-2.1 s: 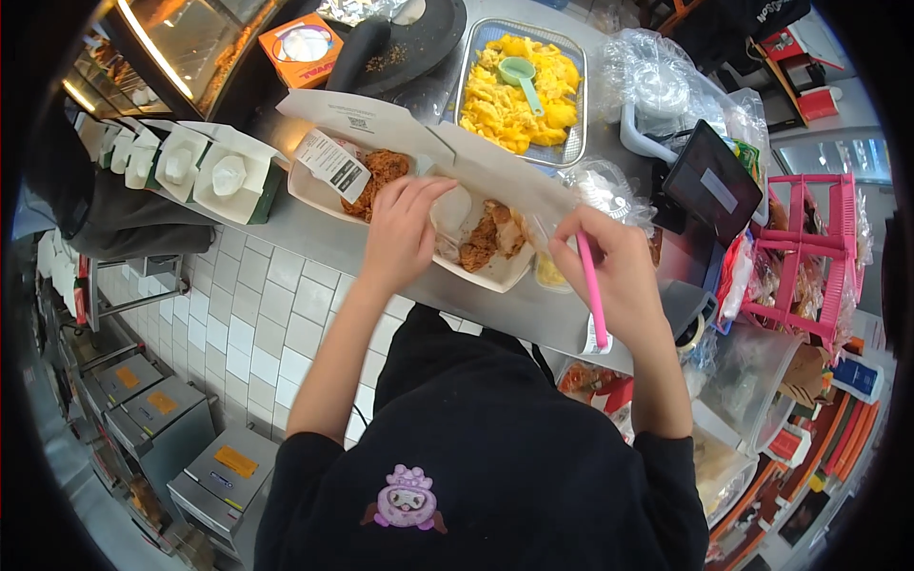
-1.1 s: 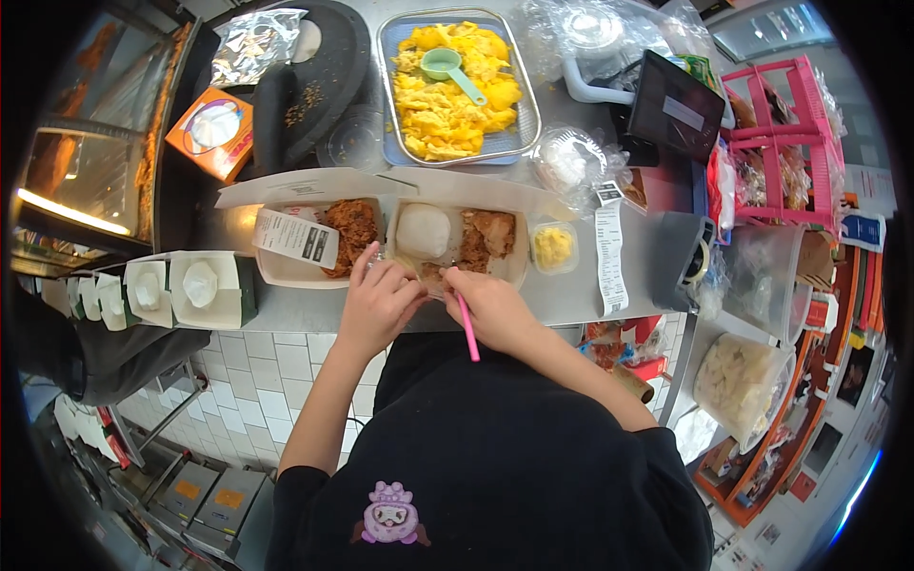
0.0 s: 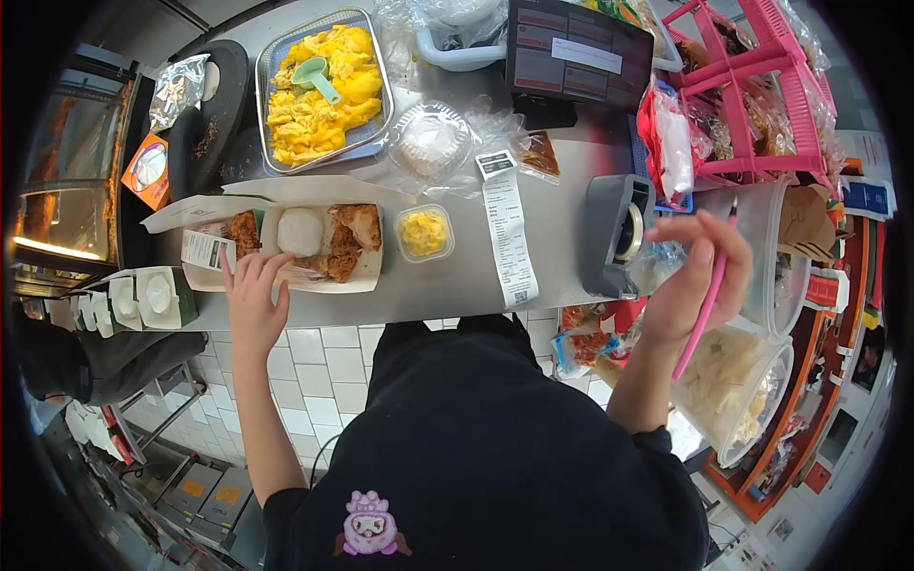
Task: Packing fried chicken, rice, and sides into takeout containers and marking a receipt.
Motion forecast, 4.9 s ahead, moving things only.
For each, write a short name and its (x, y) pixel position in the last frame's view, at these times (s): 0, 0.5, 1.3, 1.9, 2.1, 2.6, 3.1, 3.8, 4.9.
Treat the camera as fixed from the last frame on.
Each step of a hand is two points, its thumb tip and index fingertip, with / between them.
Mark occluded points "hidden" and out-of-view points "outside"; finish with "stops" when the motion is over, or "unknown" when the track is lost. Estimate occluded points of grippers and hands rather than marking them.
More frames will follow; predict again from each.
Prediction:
pink pen: (710, 295) hidden hidden (582, 268) (586, 258) (565, 295) (551, 275) (572, 269) (576, 248)
left hand: (280, 285)/(283, 260) (328, 335)/(324, 344) (370, 359)/(371, 369) (292, 252)/(280, 235) (435, 278)/(443, 267) (501, 274)/(501, 231) (502, 274)/(497, 230) (504, 272)/(497, 227) (507, 271)/(497, 221)

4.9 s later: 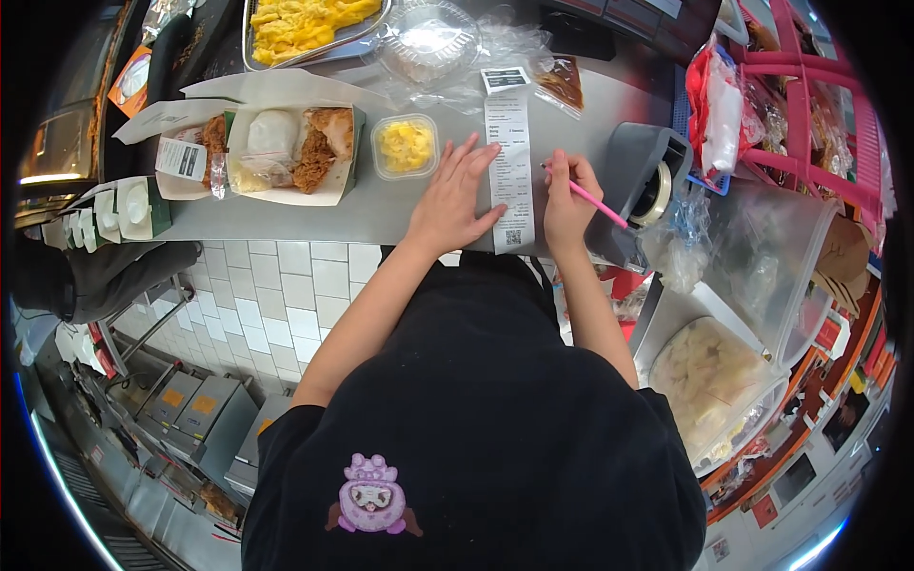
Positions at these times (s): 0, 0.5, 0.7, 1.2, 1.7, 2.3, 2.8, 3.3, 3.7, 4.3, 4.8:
pink pen: (588, 197) (587, 186) (570, 190) (565, 200) (565, 199) (572, 203) (572, 204) (573, 205) (573, 204) stops
clear bag of pale yellow sauce: (263, 174) (263, 174) (263, 174) (263, 174) (267, 172) (250, 153) (291, 126) (288, 127) (294, 123) stops
left hand: (504, 207)/(500, 147) (506, 207)/(499, 147) (503, 206)/(497, 147) (397, 211)/(412, 196) (255, 164)/(227, 150) (219, 155)/(214, 142) (289, 121)/(259, 102) (275, 127)/(248, 108) (293, 122)/(267, 104) (489, 212)/(496, 200) (493, 199)/(493, 174)
right hand: (559, 151)/(548, 167) (556, 145)/(545, 162) (545, 149)/(532, 154) (536, 161)/(533, 156) (537, 159)/(532, 155) (553, 160)/(535, 154) stops

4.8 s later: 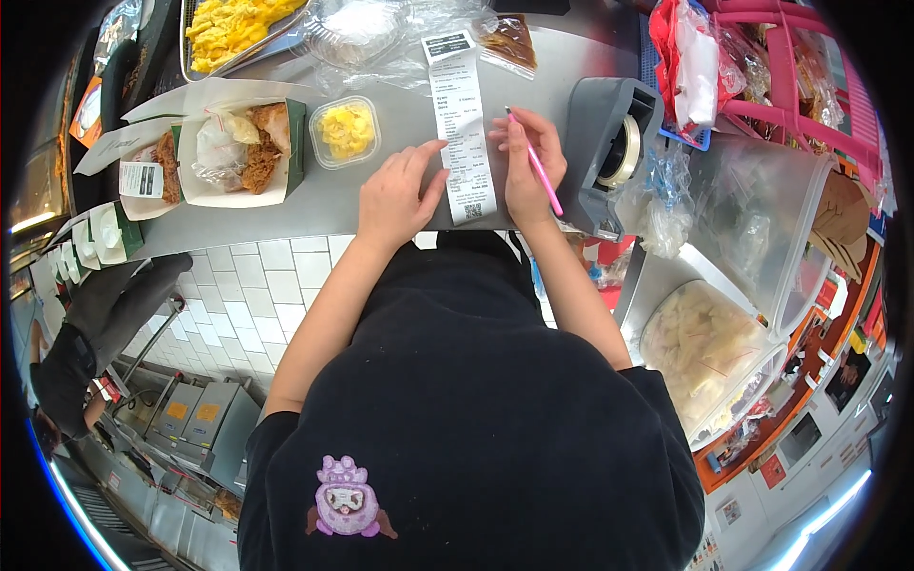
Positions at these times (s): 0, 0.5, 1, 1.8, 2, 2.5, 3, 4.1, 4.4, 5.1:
pink pen: (536, 163) (513, 220) (528, 184) (521, 136) (506, 142) (514, 161) (510, 159) (517, 170) (501, 181) (511, 185)
left hand: (445, 173)/(442, 147) (461, 192)/(451, 138) (458, 180)/(449, 133) (463, 182)/(433, 103) (463, 180)/(433, 101) (469, 181)/(451, 114) unknown
right hand: (519, 125)/(506, 116) (485, 212)/(501, 181) (490, 149)/(494, 139) (484, 118)/(488, 114) (471, 126)/(473, 124) (479, 145)/(483, 144) (478, 143)/(479, 143) (483, 153)/(487, 150) (471, 163)/(472, 161) (480, 166)/(483, 165)

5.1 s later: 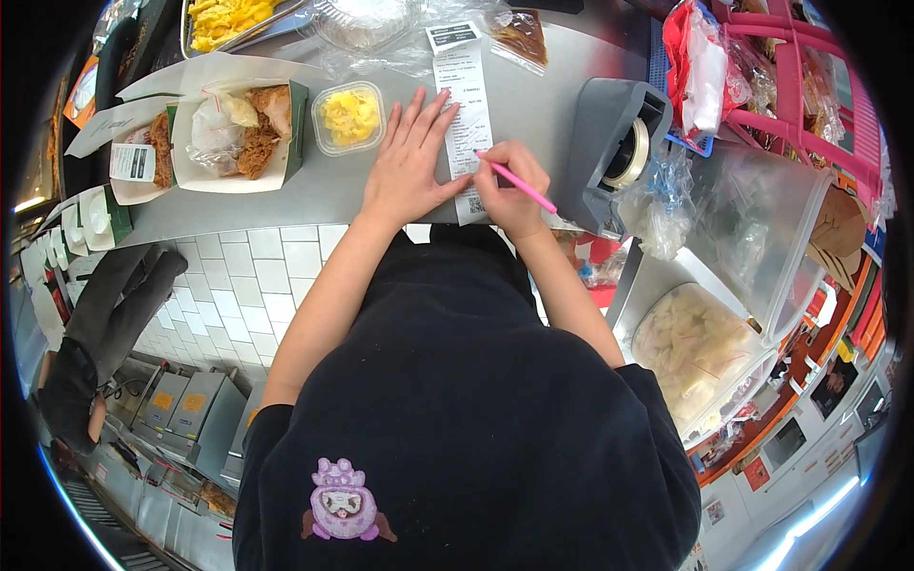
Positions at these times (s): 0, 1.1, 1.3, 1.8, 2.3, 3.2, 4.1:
pink pen: (516, 181) (500, 141) stops
red-lidded takeout box of chicken and rice: (236, 137) (236, 137) (236, 137) (236, 137) (246, 128) (276, 108) (253, 124)
right hand: (484, 160)/(488, 159) (492, 137)/(494, 129) (428, 185)/(423, 176) (358, 219)/(371, 220) (290, 69)/(297, 52) (349, 22)/(338, 20) (276, 54)/(275, 37)

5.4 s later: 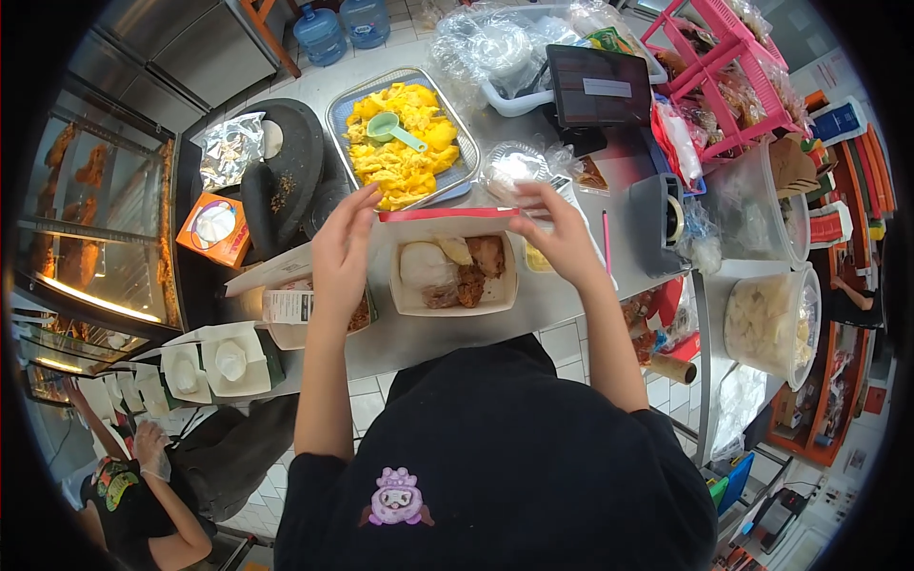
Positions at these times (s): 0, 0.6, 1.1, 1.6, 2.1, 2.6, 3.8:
long paper receipt: (583, 223) (583, 223) (583, 223) (583, 223) (583, 223) (583, 223) (572, 238)
left hand: (391, 224)/(387, 196) (397, 267)/(397, 239) (397, 267)/(398, 245) (396, 258)/(398, 237) (418, 305)/(382, 281) (431, 292)/(426, 271) (455, 311)/(451, 289)
right hand: (516, 216)/(518, 198) (516, 265)/(510, 242) (517, 265)/(514, 245) (508, 258)/(505, 240) (523, 211)/(532, 234) (541, 222)/(541, 235) (592, 264)/(586, 251)

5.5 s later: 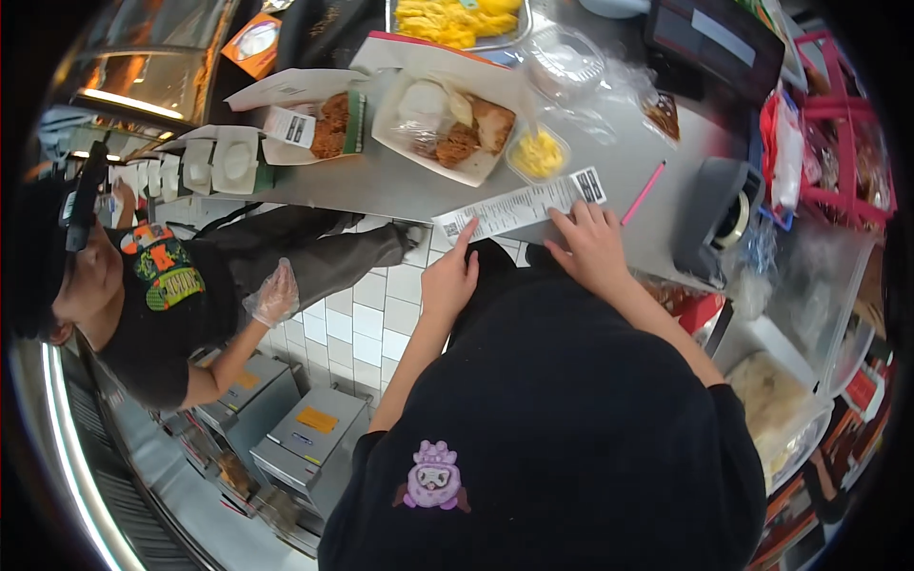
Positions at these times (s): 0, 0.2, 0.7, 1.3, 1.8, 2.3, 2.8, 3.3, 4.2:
left hand: (476, 257)/(476, 220) (479, 254)/(478, 221) (482, 251)/(473, 224) (478, 251)/(471, 225) (475, 251)/(468, 231) (475, 252)/(469, 225) (512, 252)/(517, 214) stops
right hand: (555, 246)/(556, 215) (559, 246)/(560, 218) (559, 239)/(559, 222) (565, 234)/(560, 218) stops

